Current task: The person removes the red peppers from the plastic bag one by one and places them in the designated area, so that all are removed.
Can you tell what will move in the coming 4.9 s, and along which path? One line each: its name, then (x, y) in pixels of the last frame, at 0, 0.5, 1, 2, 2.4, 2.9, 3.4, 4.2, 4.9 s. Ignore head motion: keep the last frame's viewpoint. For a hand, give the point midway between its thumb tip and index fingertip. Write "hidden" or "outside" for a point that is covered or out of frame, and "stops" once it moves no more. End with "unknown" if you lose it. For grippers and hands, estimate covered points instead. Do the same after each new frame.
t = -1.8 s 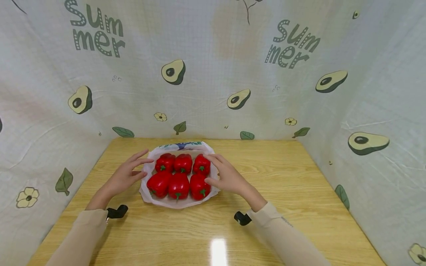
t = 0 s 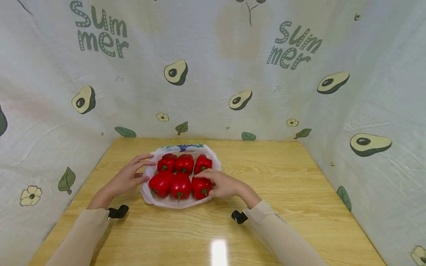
red bell pepper: (202, 187) (201, 187) (201, 187) (223, 167) (238, 158) (241, 155) (238, 158) stops
right hand: (202, 187) (200, 187) (198, 187) (222, 167) (238, 157) (242, 155) (238, 156) (238, 158) (241, 158)

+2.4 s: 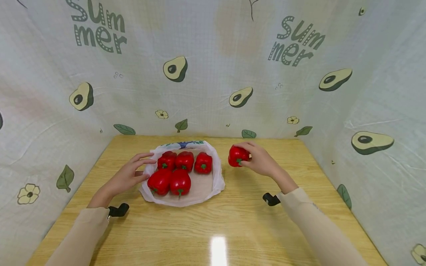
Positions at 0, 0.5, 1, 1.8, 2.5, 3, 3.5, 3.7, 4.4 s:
right hand: (239, 155) (242, 153) (238, 154) (238, 156) (242, 156) (231, 150) (203, 162) (195, 167) (179, 181)

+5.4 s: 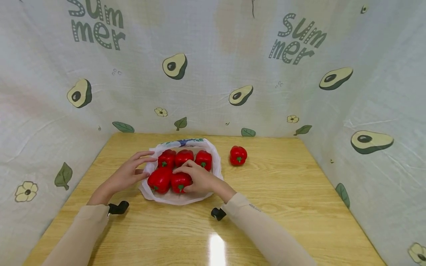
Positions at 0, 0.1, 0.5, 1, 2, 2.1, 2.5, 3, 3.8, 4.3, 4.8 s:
red bell pepper: (181, 182) (182, 182) (188, 178) (208, 168) (252, 151) (254, 151) (258, 153) (260, 156) stops
right hand: (177, 184) (178, 184) (185, 179) (206, 169) (251, 151) (253, 151) (259, 153) (261, 155) (259, 157) (261, 157) (257, 151)

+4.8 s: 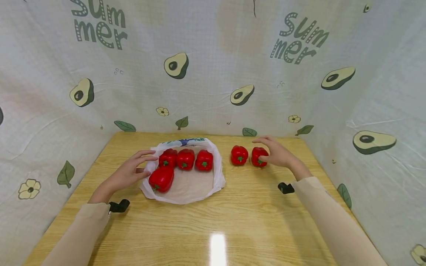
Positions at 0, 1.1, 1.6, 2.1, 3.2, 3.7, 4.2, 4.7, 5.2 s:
red bell pepper: (161, 179) (161, 179) (161, 179) (162, 180) (171, 181) (192, 171) (220, 159) (248, 150) (270, 146)
right hand: (258, 151) (184, 167) (163, 179) (159, 181) (166, 182) (189, 172) (218, 160) (247, 151) (271, 148)

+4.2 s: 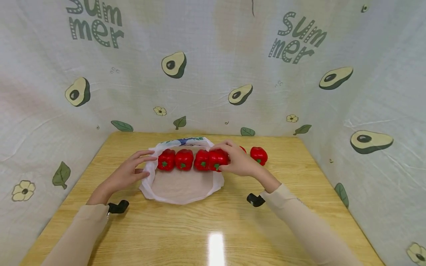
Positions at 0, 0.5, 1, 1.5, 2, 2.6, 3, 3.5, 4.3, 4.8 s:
red bell pepper: (218, 160) (246, 150) (268, 146) (277, 149) (280, 155) (279, 159) stops
right hand: (216, 161) (245, 151) (269, 147) (278, 148) (280, 155) (280, 159) (279, 160) (281, 160) (276, 151) (245, 148)

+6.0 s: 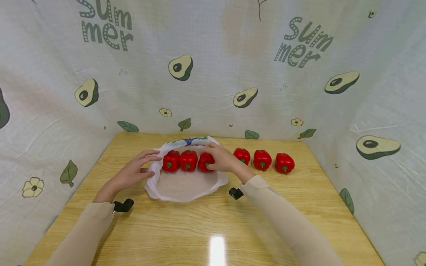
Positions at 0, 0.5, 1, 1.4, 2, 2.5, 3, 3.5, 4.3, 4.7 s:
red bell pepper: (206, 163) (206, 162) (206, 163) (205, 163) (208, 165) (235, 165) (246, 173) (244, 178) stops
right hand: (203, 161) (203, 163) (205, 163) (204, 164) (209, 166) (236, 167) (247, 175) (246, 179) stops

